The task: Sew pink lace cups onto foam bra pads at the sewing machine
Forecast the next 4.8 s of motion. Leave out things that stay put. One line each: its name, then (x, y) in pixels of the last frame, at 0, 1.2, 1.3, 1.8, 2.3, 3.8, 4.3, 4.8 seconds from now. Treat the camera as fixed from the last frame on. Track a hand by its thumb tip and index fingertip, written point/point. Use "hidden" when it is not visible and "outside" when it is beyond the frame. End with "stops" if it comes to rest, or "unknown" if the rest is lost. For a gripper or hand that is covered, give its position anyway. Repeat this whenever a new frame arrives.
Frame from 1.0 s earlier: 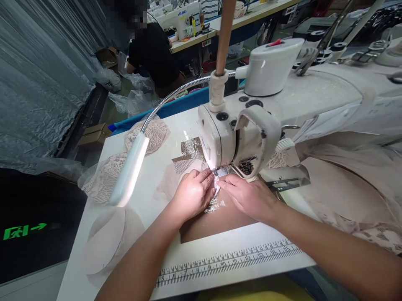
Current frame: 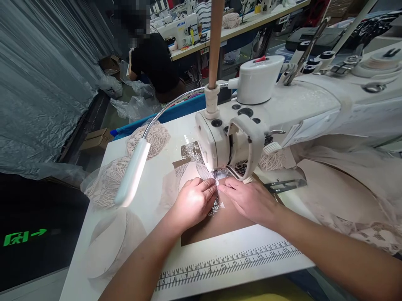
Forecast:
pink foam bra cup with sheer mesh: (187, 184) (172, 172) (170, 172) (170, 176) stops
pink foam bra cup with lace and mesh: (116, 242) (116, 242) (116, 242) (118, 262) (207, 241) (213, 217) (214, 218) (210, 214)
left hand: (216, 195)/(219, 189) (193, 175)/(192, 164) (192, 176)/(190, 163) (114, 230)/(102, 224) (203, 233)/(199, 222) (197, 183)/(203, 180) (217, 202)/(216, 189) (215, 200)/(217, 181)
right hand: (230, 189)/(220, 188) (227, 187)/(217, 185) (228, 187)/(218, 186) (230, 189)/(220, 190) (233, 196)/(227, 198) (223, 197)/(222, 195) (224, 196)/(219, 186) (224, 193)/(219, 183)

